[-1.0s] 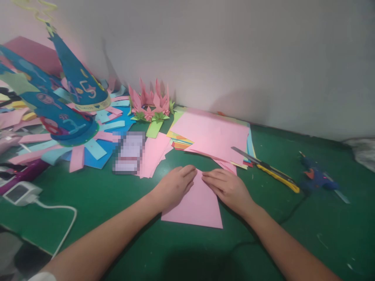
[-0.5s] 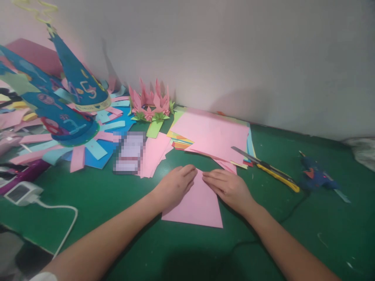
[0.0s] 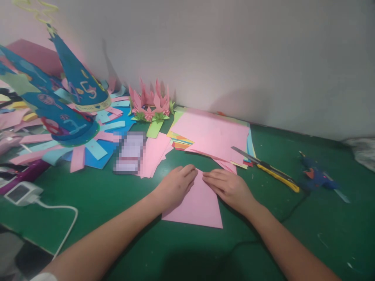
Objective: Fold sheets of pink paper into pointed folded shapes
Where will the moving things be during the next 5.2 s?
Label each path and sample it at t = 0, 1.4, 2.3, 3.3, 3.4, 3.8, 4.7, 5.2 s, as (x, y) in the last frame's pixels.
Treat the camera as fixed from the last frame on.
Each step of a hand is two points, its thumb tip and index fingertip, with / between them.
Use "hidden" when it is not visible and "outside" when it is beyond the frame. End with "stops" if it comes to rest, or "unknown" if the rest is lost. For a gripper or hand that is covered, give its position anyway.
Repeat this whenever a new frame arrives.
left hand: (194, 181)/(198, 176) (192, 181)/(199, 172) (191, 180)/(197, 176) (190, 181)/(196, 167) (190, 180)/(196, 171) (190, 180)/(194, 176) (193, 179)/(198, 174) (192, 180)/(198, 175)
right hand: (209, 182)/(201, 180) (205, 179)/(199, 174) (203, 180)/(206, 175) (207, 176)/(201, 171) (206, 177)/(199, 171) (204, 179)/(198, 171) (205, 179)/(199, 175) (206, 179)/(199, 176)

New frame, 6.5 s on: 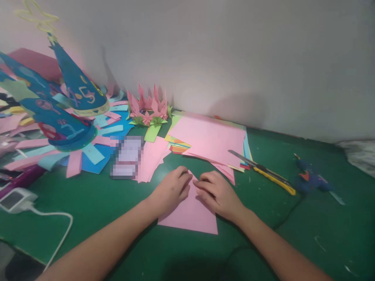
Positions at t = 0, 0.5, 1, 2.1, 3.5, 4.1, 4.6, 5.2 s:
left hand: (187, 185)/(193, 181) (192, 192)/(193, 181) (186, 183)/(187, 172) (175, 175)/(180, 176) (179, 177)/(181, 182) (179, 180)/(187, 177) (134, 153)/(142, 151) (167, 161)/(171, 154)
right hand: (197, 191)/(193, 186) (201, 191)/(197, 193) (200, 188)/(189, 178) (205, 191)/(193, 190) stops

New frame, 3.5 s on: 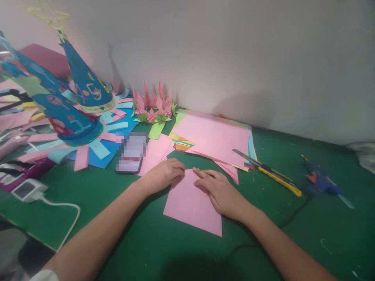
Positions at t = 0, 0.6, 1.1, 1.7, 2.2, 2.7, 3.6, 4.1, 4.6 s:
pink paper sheet: (193, 203) (194, 203) (193, 203) (193, 203) (193, 203) (193, 202) (194, 204) (201, 206) (207, 189)
left hand: (183, 174)/(185, 180) (183, 177)/(191, 174) (139, 149)/(146, 147) (171, 158)/(175, 151) (190, 175)/(193, 172) (183, 171)/(178, 178) (186, 187)/(193, 185) (190, 186)/(193, 189) (193, 198)/(189, 192)
right hand: (208, 188)/(196, 187) (208, 188)/(196, 187) (210, 188)/(196, 187) (209, 188)/(196, 187) (208, 187)/(195, 187) (209, 188)/(196, 187) (215, 191)/(201, 184) (207, 185)/(196, 180) (192, 202)/(188, 182)

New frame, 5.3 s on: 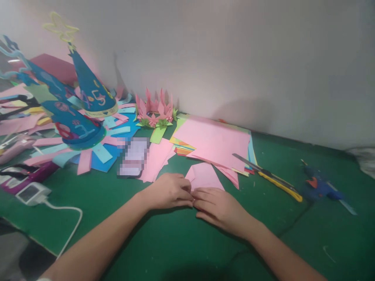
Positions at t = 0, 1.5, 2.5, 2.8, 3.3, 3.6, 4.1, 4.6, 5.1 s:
pink paper sheet: (202, 184) (195, 188) (194, 191) stops
left hand: (193, 205)/(190, 201) (207, 220)/(209, 204) (202, 222)/(194, 173) stops
right hand: (198, 212)/(192, 205) (211, 187)/(210, 167) (205, 184)/(200, 184) (203, 191)/(197, 189) (206, 194)/(195, 190) stops

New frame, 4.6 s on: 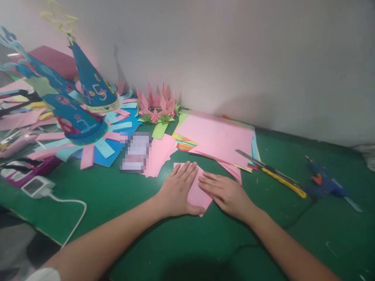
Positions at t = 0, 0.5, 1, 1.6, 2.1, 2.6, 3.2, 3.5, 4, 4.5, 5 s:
left hand: (206, 213)/(198, 169) (206, 214)/(197, 170) (206, 216)/(198, 172) (206, 215)/(199, 171) (206, 214)/(200, 170) (207, 214)/(199, 171) (205, 215)/(200, 173) (205, 214)/(199, 181) (204, 213)/(199, 184) stops
right hand: (208, 190)/(197, 185) (209, 190)/(197, 185) (209, 190)/(197, 186) (208, 190)/(197, 186) (209, 190)/(198, 186) (204, 183)/(196, 175) (207, 188)/(196, 177) (206, 189)/(199, 185) (204, 191)/(201, 186) (210, 188)/(209, 187) (228, 179)/(223, 185)

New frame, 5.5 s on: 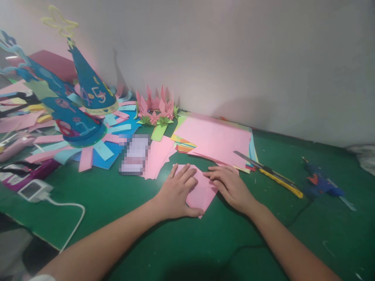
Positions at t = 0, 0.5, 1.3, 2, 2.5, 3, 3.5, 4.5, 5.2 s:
left hand: (203, 216)/(198, 186) (204, 215)/(197, 187) (181, 173)/(177, 159) (181, 172)/(175, 157) (189, 173)/(196, 172) (190, 176)/(197, 169) (188, 177)/(195, 168) (187, 177)/(196, 169) (181, 171)/(178, 156)
right hand: (214, 181)/(207, 179) (197, 190)/(194, 171) (199, 191)/(197, 185) (199, 193)/(198, 188) (199, 193)/(198, 188) (198, 192)/(199, 189) (199, 192)/(199, 189) (199, 193)/(196, 188) (200, 194)/(195, 188)

